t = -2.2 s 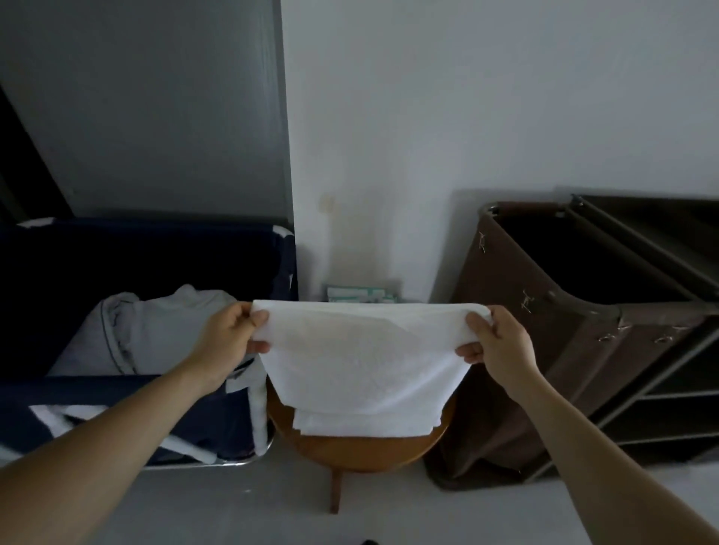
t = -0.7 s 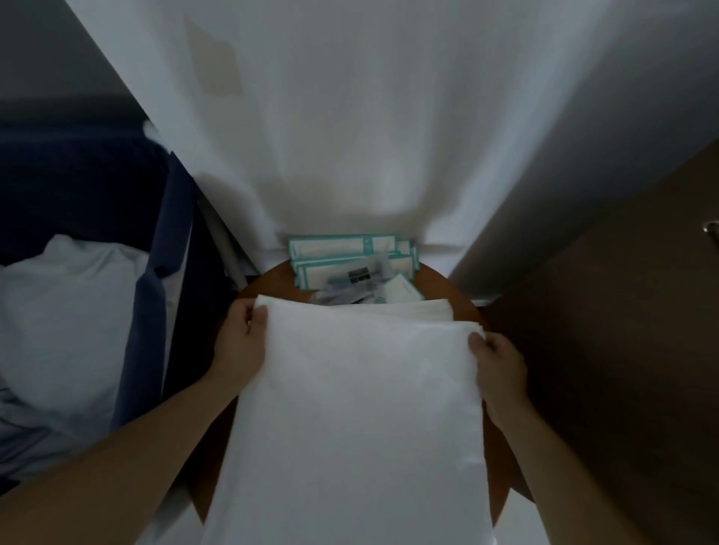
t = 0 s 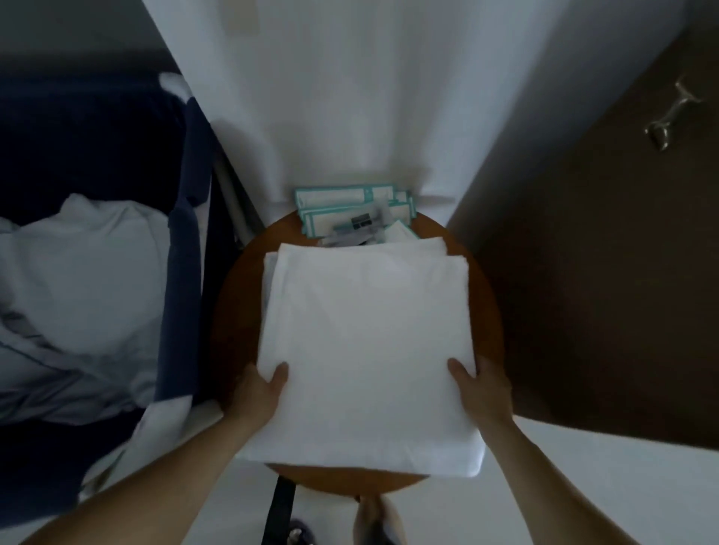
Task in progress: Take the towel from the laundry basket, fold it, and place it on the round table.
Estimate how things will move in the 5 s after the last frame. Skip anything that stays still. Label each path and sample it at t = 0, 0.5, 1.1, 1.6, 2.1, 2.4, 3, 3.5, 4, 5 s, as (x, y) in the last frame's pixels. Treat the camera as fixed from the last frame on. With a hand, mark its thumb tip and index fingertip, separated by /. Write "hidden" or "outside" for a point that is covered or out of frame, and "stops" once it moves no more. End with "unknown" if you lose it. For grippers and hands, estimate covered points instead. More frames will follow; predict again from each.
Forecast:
folded white towel: (368, 357) (369, 351) (368, 356) (367, 340) (365, 342) stops
left hand: (285, 359)/(273, 367) (287, 390)/(257, 394) (299, 342)/(288, 347) (280, 324)/(270, 310) (284, 369)/(268, 374) (273, 373)/(266, 387) (348, 409)/(332, 357) (332, 377)/(314, 327) (129, 262)/(84, 220) (56, 310)/(43, 298)
right hand: (450, 359)/(466, 358) (439, 394)/(462, 399) (440, 338)/(448, 340) (445, 305)/(456, 284) (437, 365)/(446, 366) (446, 363)/(463, 368) (393, 387)/(404, 344) (382, 374)/(395, 330) (207, 233)/(217, 180) (106, 333)/(109, 289)

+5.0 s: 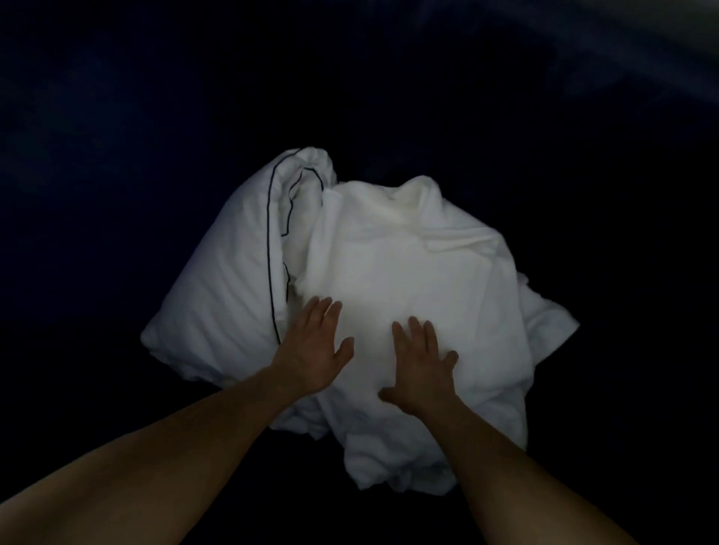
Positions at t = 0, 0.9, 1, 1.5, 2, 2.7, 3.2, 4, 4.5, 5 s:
white towel: (416, 303) (433, 310) (436, 316) (457, 363) (709, 520) hidden hidden outside outside outside
left hand: (352, 336)/(334, 299) (341, 311)/(338, 302) (350, 316)/(349, 311) (453, 301)/(462, 306) outside unknown
right hand: (377, 388)/(398, 323) (407, 381)/(423, 333) (408, 384)/(429, 333) (441, 391)/(520, 314) outside unknown

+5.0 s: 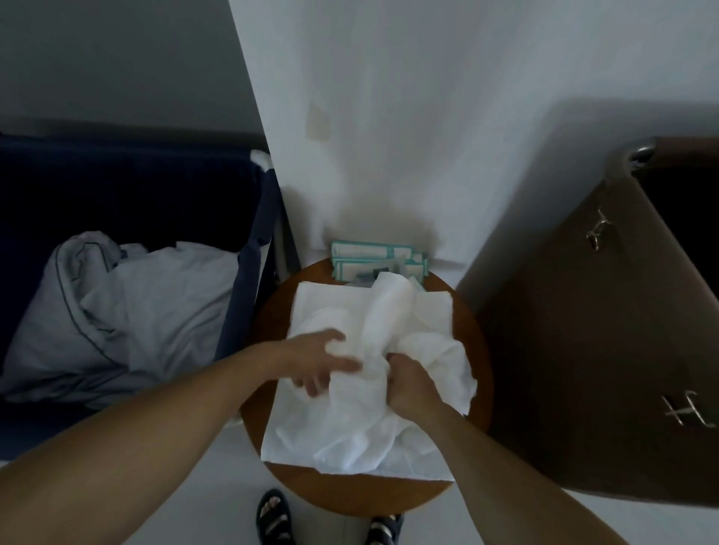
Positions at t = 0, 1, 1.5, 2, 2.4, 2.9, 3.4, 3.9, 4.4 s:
white towel: (376, 382) (379, 385) (371, 377) (366, 388) (364, 385) (356, 409) (360, 405) (362, 416) (382, 378)
left hand: (363, 361)/(349, 342) (375, 354)/(370, 357) (357, 294)/(365, 284) (382, 323)/(390, 299) (344, 274)/(366, 276) (361, 259)/(373, 277) (378, 242)/(408, 234) (355, 292)/(410, 299) (362, 211)/(372, 231)
right hand: (373, 374)/(376, 371) (393, 340)/(385, 327) (398, 306)/(393, 280) (428, 275)/(428, 274) (381, 302)/(397, 302) (384, 284)/(371, 299) (371, 271)/(364, 281) (368, 281)/(389, 258) (446, 175)/(467, 164)

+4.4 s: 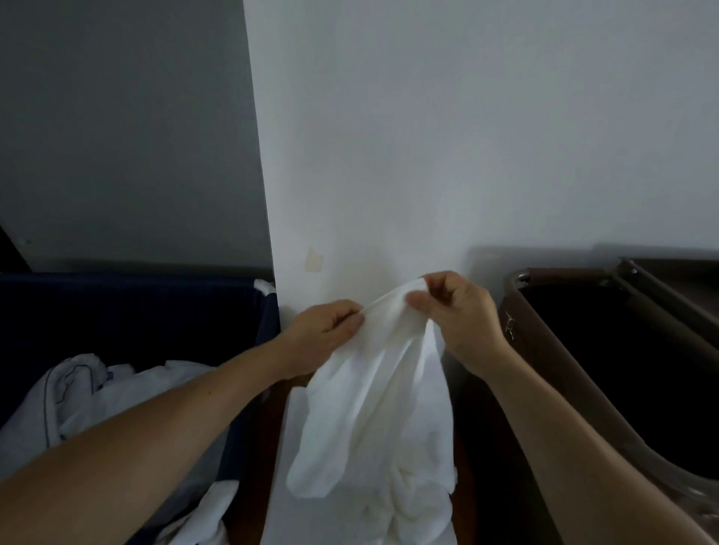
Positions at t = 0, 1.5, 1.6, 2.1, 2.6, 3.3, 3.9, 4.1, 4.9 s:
white towel: (382, 416) (408, 357) (408, 358) (406, 348) (402, 336) (411, 331) (406, 337) (408, 342) (400, 343)
left hand: (363, 314)/(368, 326) (398, 245)/(393, 226) (402, 247)/(399, 231) (404, 289)/(394, 294) (394, 336)/(382, 314) (376, 316)/(375, 303) (335, 329)/(337, 345) (321, 328)/(332, 336) (310, 277)/(319, 291)
right hand: (405, 294)/(414, 289) (422, 187)/(417, 184) (419, 187)/(414, 183) (419, 170)/(416, 167) (438, 134)/(433, 127) (469, 105)/(463, 103) (474, 116)/(469, 112) (505, 113)/(502, 111) (522, 143)/(519, 139)

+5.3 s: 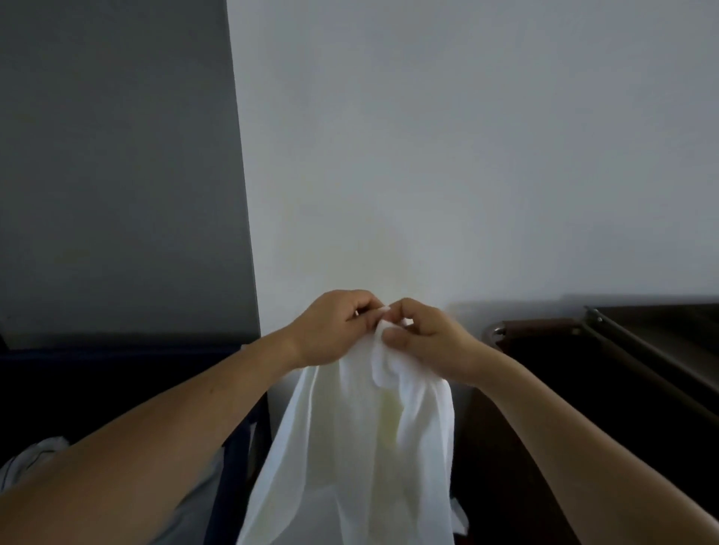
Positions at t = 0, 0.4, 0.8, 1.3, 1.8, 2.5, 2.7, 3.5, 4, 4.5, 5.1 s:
white towel: (365, 438) (403, 423) (409, 398) (418, 392) (408, 401) (415, 392) (414, 388) (370, 427) (366, 455) (369, 489) (365, 481)
left hand: (384, 309)/(384, 322) (337, 338)/(333, 345) (319, 357)/(309, 379) (262, 376)/(263, 381) (367, 374)/(338, 329) (286, 396)/(286, 404) (266, 376)/(271, 381) (307, 299)/(313, 307) (278, 348)/(275, 353) (348, 362)/(369, 370) (341, 364)/(360, 364)
right hand: (383, 329)/(383, 328) (384, 306)/(395, 312) (423, 255)/(429, 261) (461, 246)/(468, 256) (420, 242)/(423, 245) (446, 242)/(449, 248) (449, 237)/(452, 244) (423, 298)/(426, 301) (436, 336)/(439, 342) (359, 357)/(362, 379) (370, 391)/(337, 372)

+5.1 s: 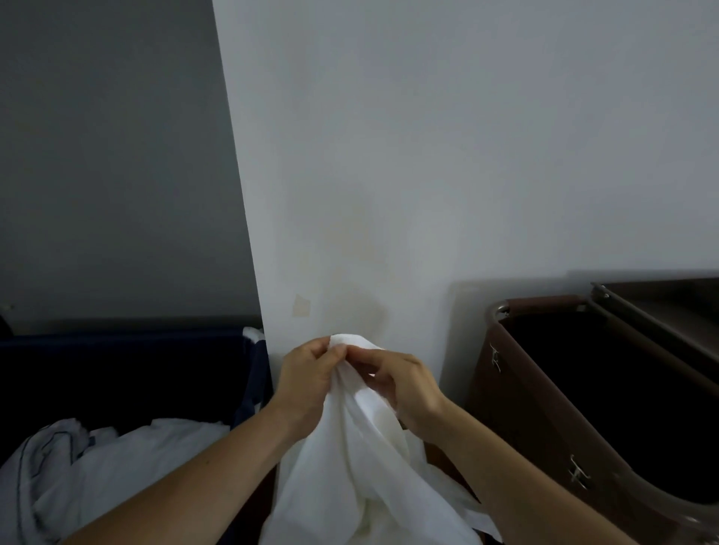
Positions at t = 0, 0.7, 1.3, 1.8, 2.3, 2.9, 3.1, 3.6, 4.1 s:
white towel: (365, 461) (360, 368) (356, 373) (341, 364) (358, 300) (351, 321) (348, 309) (341, 317) (349, 312)
left hand: (341, 345)/(359, 345) (296, 205)/(317, 194) (283, 213)/(300, 201) (230, 213)/(242, 216) (199, 135)/(209, 134) (217, 158)/(228, 166) (190, 130)/(202, 145) (189, 160)/(183, 179) (193, 152)/(208, 175)
right hand: (370, 371)/(336, 353) (411, 346)/(420, 323) (423, 364)/(422, 343) (456, 273)/(480, 279) (498, 97)/(507, 86) (491, 179)/(492, 204) (502, 115)/(501, 146) (478, 169)/(481, 168) (479, 150)/(484, 151)

